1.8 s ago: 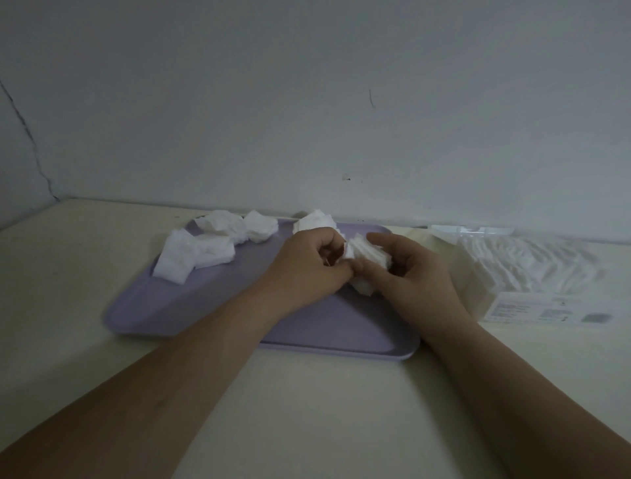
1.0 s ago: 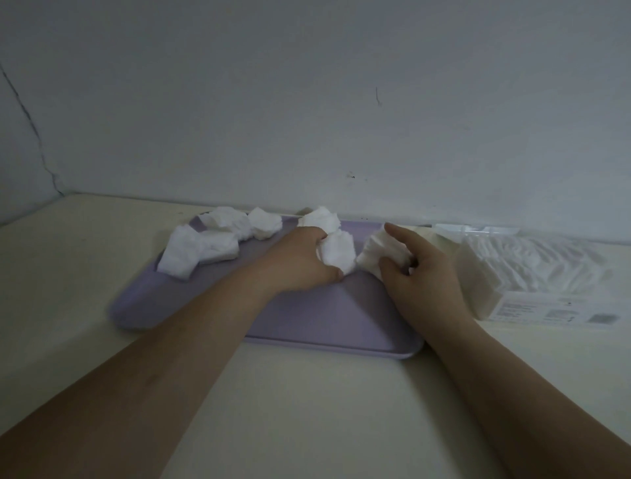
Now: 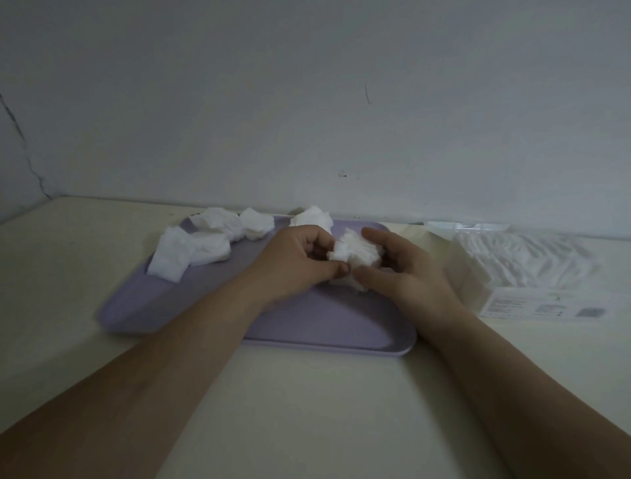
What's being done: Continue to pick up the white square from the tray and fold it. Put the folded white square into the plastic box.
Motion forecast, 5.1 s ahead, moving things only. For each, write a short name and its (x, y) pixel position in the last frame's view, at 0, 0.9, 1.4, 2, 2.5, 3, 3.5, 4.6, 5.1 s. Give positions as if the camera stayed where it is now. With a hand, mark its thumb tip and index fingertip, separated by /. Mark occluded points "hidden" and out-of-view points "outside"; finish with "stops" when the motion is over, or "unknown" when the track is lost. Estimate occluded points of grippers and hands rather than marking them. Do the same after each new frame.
stack of white cotton squares: (357, 253) (350, 258) (405, 220) (588, 255) hidden hidden hidden hidden hidden
white cotton square: (352, 260) (348, 261) (402, 223) (584, 258) hidden hidden hidden hidden hidden
stack of white cotton squares: (312, 218) (312, 218) (312, 218) (312, 218) (312, 218) (312, 218) (312, 218) (342, 262) (366, 241)
stack of white cotton squares: (256, 223) (256, 223) (256, 223) (256, 223) (256, 223) (256, 223) (256, 223) (306, 236) (315, 224)
left hand: (345, 272)/(338, 254) (346, 276)/(347, 264) (400, 234)/(399, 217) (528, 276)/(535, 272) (523, 274)/(528, 268) (495, 268)/(509, 266) (264, 241)/(251, 209) (312, 249)/(294, 227) (325, 237)/(309, 219)
right hand: (350, 273)/(363, 235) (365, 277)/(362, 223) (409, 227)/(408, 217) (571, 268)/outside (556, 284)/(583, 269) (547, 242)/(564, 245) (290, 240)/(302, 203) (339, 261)/(347, 225) (354, 240)/(372, 230)

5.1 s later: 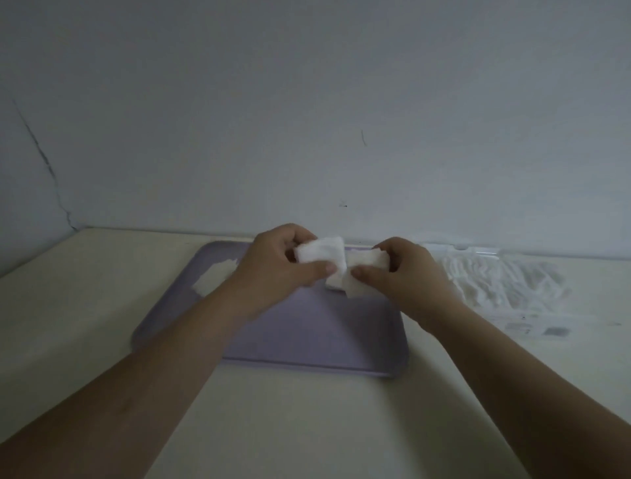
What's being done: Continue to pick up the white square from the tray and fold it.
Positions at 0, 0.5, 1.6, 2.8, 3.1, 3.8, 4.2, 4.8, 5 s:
stack of white cotton squares: (366, 270) (361, 284) (354, 300) (345, 301) (355, 296) (362, 297) (390, 272) (372, 286) (370, 284)
stack of white cotton squares: (321, 256) (357, 318) (348, 313) (342, 313) (349, 307) (362, 303) (390, 276) (372, 290) (369, 287)
white cotton square: hidden (342, 268) (342, 268) (342, 268) (342, 268) (342, 268) (340, 278) (329, 293) (346, 306)
left hand: (331, 268)/(316, 252) (349, 321)/(350, 303) (333, 288)/(335, 291) (323, 285)/(333, 292) (347, 292)/(345, 298) (353, 268)/(360, 286) (347, 284)/(340, 275) (335, 302)/(338, 286) (346, 315)/(345, 296)
right hand: (356, 269)/(371, 259) (375, 303)/(369, 292) (363, 324)/(349, 273) (361, 321)/(338, 282) (362, 312)/(358, 263) (366, 308)/(374, 273) (391, 290)/(406, 268) (369, 294)/(385, 255) (365, 298)/(377, 270)

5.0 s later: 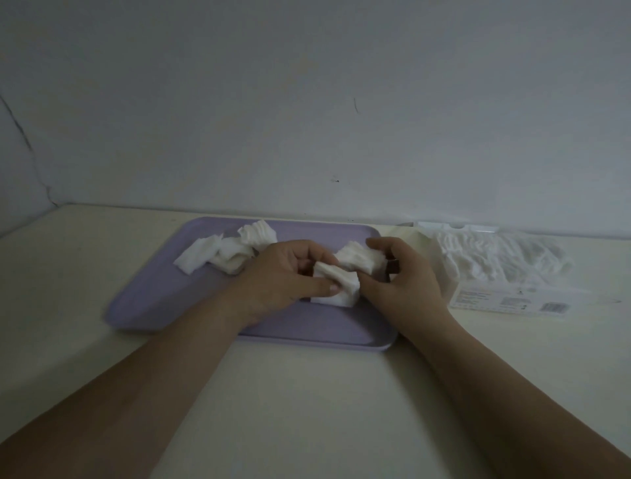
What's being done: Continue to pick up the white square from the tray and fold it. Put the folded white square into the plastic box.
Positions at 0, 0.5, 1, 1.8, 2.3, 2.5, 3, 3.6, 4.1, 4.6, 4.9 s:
stack of white cotton squares: (361, 259) (355, 261) (345, 271) (338, 272) (367, 234) (420, 222) (603, 244) (521, 249) hidden hidden hidden
stack of white cotton squares: (359, 261) (353, 263) (344, 274) (338, 274) (367, 236) (420, 225) (602, 245) (521, 251) hidden hidden hidden
white cotton square: (336, 284) (341, 283) (342, 280) (338, 277) (359, 242) (399, 231) (551, 248) (491, 253) hidden hidden hidden
white cotton square: (231, 255) (231, 255) (231, 255) (231, 255) (231, 255) (231, 255) (231, 255) (231, 255) (231, 255) (231, 255) (247, 259)
left hand: (333, 290)/(332, 269) (334, 287)/(330, 262) (342, 292)/(334, 250) (344, 298)/(337, 270) (363, 249)/(353, 223) (404, 229)/(404, 201) (547, 266)/(557, 255) (494, 278)/(500, 271) (484, 281)/(486, 270) (400, 242)/(409, 237) (269, 257)/(250, 224)
right hand: (354, 272)/(367, 243) (356, 283)/(360, 243) (347, 293)/(353, 245) (358, 303)/(346, 237) (378, 259)/(378, 215) (428, 239)/(416, 235) (612, 243)/(630, 276) (532, 267)/(544, 260) (501, 270)/(521, 267) (425, 215)/(440, 237) (299, 261)/(300, 246)

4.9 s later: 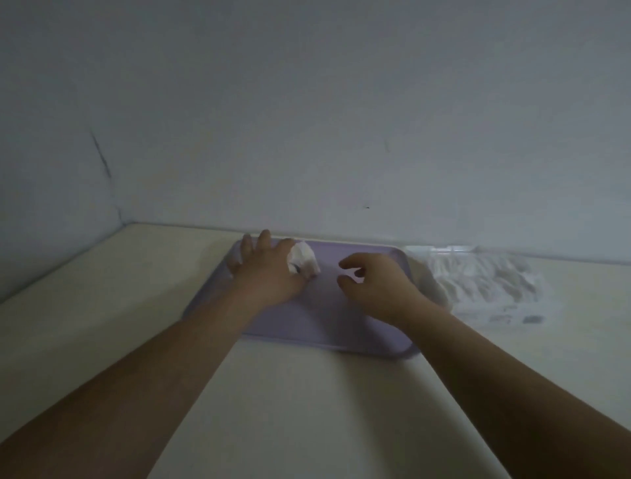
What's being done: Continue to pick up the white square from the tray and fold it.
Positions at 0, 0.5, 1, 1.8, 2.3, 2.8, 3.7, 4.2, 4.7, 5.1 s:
stack of white cotton squares: (303, 258) (338, 261) (352, 260) (369, 289) (363, 291) (364, 286) (374, 286) (374, 280) (363, 282) (363, 286)
white cotton square: (292, 276) (315, 282) (310, 275) hidden hidden (318, 290) (332, 294) (350, 305) (356, 303) (353, 295)
left hand: (312, 275)/(293, 245) (319, 289)/(329, 273) (316, 279)/(316, 255) (359, 298)/(359, 287) (348, 299)/(358, 284) (322, 278)/(304, 278) (336, 303)/(335, 287) (351, 310)/(356, 289) (351, 304)/(350, 292) (354, 303)/(338, 284)
right hand: (340, 280)/(339, 266) (324, 286)/(338, 245) (354, 278)/(350, 255) (376, 306)/(376, 258) (375, 310)/(363, 264) (360, 293)/(358, 266) (376, 291)/(383, 266) (374, 297)/(388, 269) (370, 298)/(367, 277) (368, 306)/(366, 273)

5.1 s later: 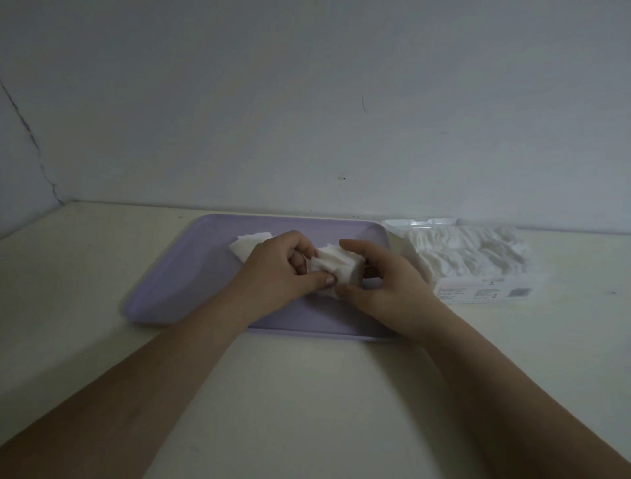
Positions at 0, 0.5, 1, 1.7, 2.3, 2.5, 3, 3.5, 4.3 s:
stack of white cotton squares: (340, 263) (349, 258) (342, 260) (337, 270) (327, 271) (326, 267) (346, 266) (352, 259) (350, 260)
white cotton square: (328, 273) (327, 274) (333, 276) (335, 278) (326, 275) (324, 272) (342, 271) (348, 263) (347, 264)
white cotton square: hidden hidden hidden hidden hidden hidden (281, 260) (293, 263) (297, 261)
left hand: (330, 282)/(312, 262) (309, 279)/(304, 263) (324, 282)/(313, 275) (332, 292)/(326, 271) (325, 286)/(328, 271) (313, 279)/(317, 261) (286, 262)/(269, 260) (297, 286)/(293, 256) (309, 279)/(302, 259)
right hand: (346, 285)/(343, 249) (359, 278)/(352, 245) (354, 281)/(346, 247) (349, 284)/(338, 239) (328, 263)/(324, 235) (328, 284)/(314, 252) (345, 276)/(353, 233) (353, 260)/(362, 238) (350, 263)/(361, 240)

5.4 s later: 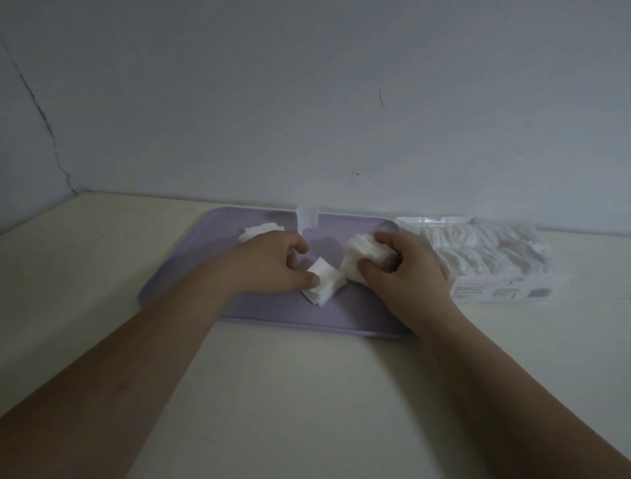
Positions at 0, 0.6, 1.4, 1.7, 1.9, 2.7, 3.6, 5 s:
stack of white cotton squares: (368, 258) (369, 257) (351, 254) (349, 260) (347, 265) (365, 253) (376, 252) (359, 257)
white cotton square: (364, 262) (366, 261) (350, 257) (348, 263) (347, 268) (363, 256) (373, 255) (358, 259)
white cotton square: (323, 281) (322, 268) (340, 275) (344, 271) (346, 273) (361, 260) (370, 258) (357, 261)
thin white cotton sheet: (308, 217) (308, 217) (308, 217) (308, 217) (308, 217) (311, 220) (339, 240) (356, 261)
left hand: (317, 277)/(306, 255) (330, 273)/(329, 253) (341, 279)/(335, 245) (345, 276)/(332, 223) (343, 288)/(342, 254) (322, 242)/(314, 223) (339, 246)/(341, 239) (353, 276)/(330, 270)
right hand: (366, 262)/(377, 234) (369, 260)/(385, 230) (364, 273)/(360, 241) (341, 288)/(356, 240) (361, 284)/(355, 242) (367, 263)/(374, 229) (367, 259)/(384, 224) (347, 280)/(363, 241)

